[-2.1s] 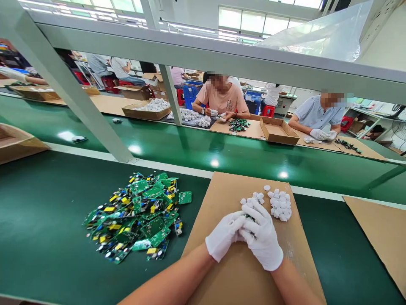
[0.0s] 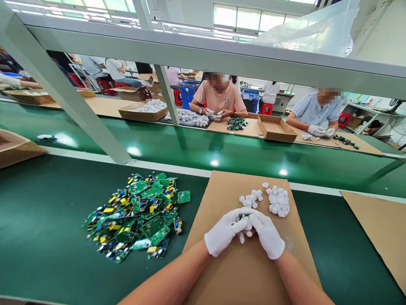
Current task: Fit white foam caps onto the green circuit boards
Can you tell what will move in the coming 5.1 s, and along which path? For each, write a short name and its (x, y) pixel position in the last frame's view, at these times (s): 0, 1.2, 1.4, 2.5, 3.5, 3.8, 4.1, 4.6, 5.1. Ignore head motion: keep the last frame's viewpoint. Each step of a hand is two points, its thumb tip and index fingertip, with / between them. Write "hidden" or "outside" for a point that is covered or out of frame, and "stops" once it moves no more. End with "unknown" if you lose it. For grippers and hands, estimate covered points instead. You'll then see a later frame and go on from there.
green circuit board with white cap: (245, 219) (249, 218) (247, 215) (156, 153) stops
green circuit board with white cap: hidden hidden hidden hidden hidden hidden hidden (189, 127) (220, 214)
left hand: (253, 220)/(260, 217) (248, 216)/(255, 218) (250, 220)/(253, 222) (223, 175)/(223, 168) (215, 150)/(211, 148) (212, 143)/(209, 138) (215, 154)/(213, 149) (191, 126)/(193, 129) (214, 212)/(227, 217)
right hand: (252, 212)/(240, 214) (242, 224)/(238, 214) (245, 223)/(240, 209) (245, 225)/(242, 220) (244, 231)/(238, 229) (243, 232)/(237, 227) unknown

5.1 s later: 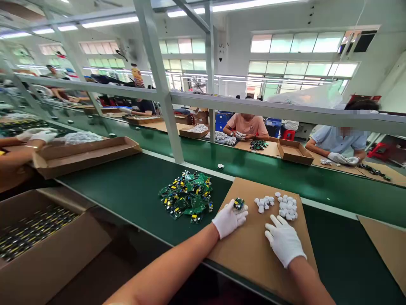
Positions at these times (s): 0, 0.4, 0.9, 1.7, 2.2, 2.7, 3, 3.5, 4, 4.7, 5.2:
green circuit board with white cap: (239, 203) (238, 211) (234, 203) (250, 174) (250, 173) (251, 175) (251, 175) (252, 175) (253, 179) (249, 175) (253, 176)
left hand: (235, 202)/(243, 207) (237, 203)/(244, 208) (238, 205)/(244, 206) (255, 195)/(260, 195) (256, 200)/(260, 198) (257, 200)/(260, 197) (258, 201)/(262, 204) (258, 199)/(259, 205) (257, 201)/(262, 205) (259, 202)/(259, 208) (261, 200)/(263, 207)
right hand: (264, 236)/(261, 228) (262, 245)/(267, 227) (254, 254)/(257, 229) (270, 204)/(270, 204) (262, 208)/(260, 204) (260, 208)/(258, 198) (259, 206)/(255, 203) (257, 208)/(254, 202) (256, 209)/(257, 202) (253, 210)/(254, 198) (258, 206)/(257, 198)

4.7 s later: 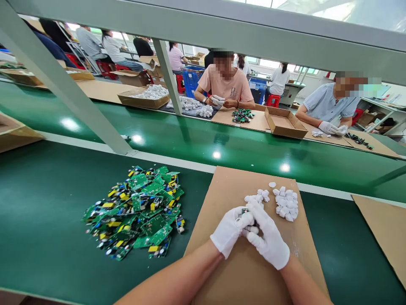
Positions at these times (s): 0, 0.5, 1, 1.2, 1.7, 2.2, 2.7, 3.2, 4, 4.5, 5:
green circuit board with white cap: (244, 213) (256, 215) (257, 215) (256, 216) (257, 217) (258, 217) (247, 180) (231, 172) (204, 160) stops
green circuit board with white cap: hidden hidden hidden hidden hidden hidden hidden hidden hidden (233, 200) (233, 209)
left hand: (256, 217)/(256, 221) (260, 217)/(263, 221) (258, 219)/(263, 219) (260, 223)/(262, 219) (263, 222)/(265, 218) (255, 214)/(261, 217) (242, 177)/(237, 168) (239, 160)/(236, 153) (173, 237)/(187, 219) (232, 196)/(236, 196) (234, 197)/(239, 203)
right hand: (247, 229)/(247, 206) (255, 216)/(250, 200) (257, 214)/(251, 199) (255, 214)/(251, 200) (257, 212)/(248, 208) (251, 218)/(248, 203) (259, 209)/(255, 199) (257, 216)/(256, 215) (261, 214)/(259, 214) (256, 219)/(252, 221) unknown

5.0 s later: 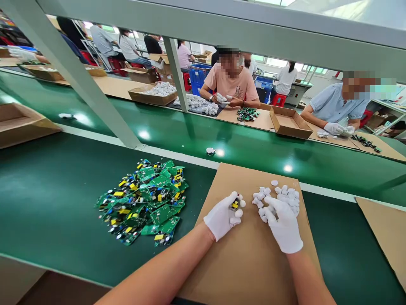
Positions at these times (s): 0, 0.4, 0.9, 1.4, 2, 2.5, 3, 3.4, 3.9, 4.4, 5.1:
green circuit board with white cap: (235, 204) (238, 204) (245, 212) (248, 206) (249, 206) (249, 207) (250, 207) (247, 206) (249, 208) (254, 208) (251, 211)
left hand: (236, 193)/(241, 198) (235, 191)/(247, 197) (244, 197)/(257, 212) (247, 201)/(254, 203) (249, 206)/(255, 204) (251, 207)/(256, 202) (254, 212)/(258, 199) (252, 209)/(258, 202) (256, 214)/(259, 210) (255, 212)/(260, 211) (260, 217)/(262, 215)

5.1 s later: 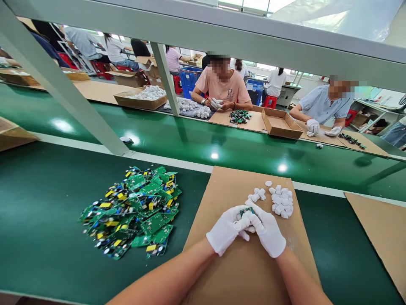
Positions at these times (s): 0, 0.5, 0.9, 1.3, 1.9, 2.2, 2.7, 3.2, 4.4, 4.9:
green circuit board with white cap: (247, 213) (252, 213) (248, 213) (250, 214) (248, 220) (250, 221) (252, 221) (252, 218) (245, 203) (237, 165)
left hand: (255, 218)/(258, 217) (254, 217)/(255, 216) (254, 215)/(257, 218) (251, 213)/(257, 215) (246, 210)/(256, 213) (247, 215)/(253, 217) (249, 218)/(256, 214) (256, 225)/(258, 213) (246, 207)/(244, 195) (242, 163)/(237, 158)
right hand: (251, 214)/(246, 202) (248, 217)/(246, 201) (254, 214)/(247, 201) (251, 214)/(245, 204) (251, 214)/(248, 200) (252, 214)/(247, 203) (253, 214)/(248, 200) (250, 216)/(245, 207) (265, 218)/(263, 210) (254, 226)/(254, 220)

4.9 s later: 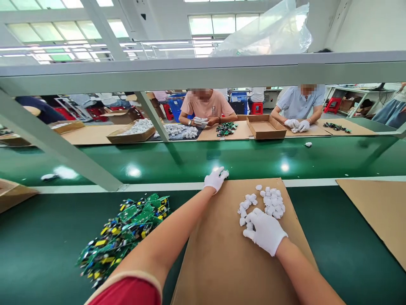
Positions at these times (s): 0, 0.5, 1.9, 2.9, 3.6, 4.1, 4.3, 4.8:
green circuit board with white cap: (225, 175) (150, 178) stops
green circuit board: hidden hidden (215, 204) (231, 217) (231, 222) stops
left hand: (229, 173)/(225, 168) (199, 194)/(201, 185) (212, 193)/(221, 193) (232, 218)/(237, 210) (237, 225)/(240, 209) (237, 225)/(238, 226) (235, 222)/(236, 227) (235, 222)/(239, 226)
right hand: (247, 233)/(247, 227) (248, 223)/(248, 226) (216, 297)/(210, 250) (242, 218)/(239, 214) (241, 223)/(237, 222) (238, 226)/(228, 218) (237, 229)/(229, 215) (235, 230)/(228, 222)

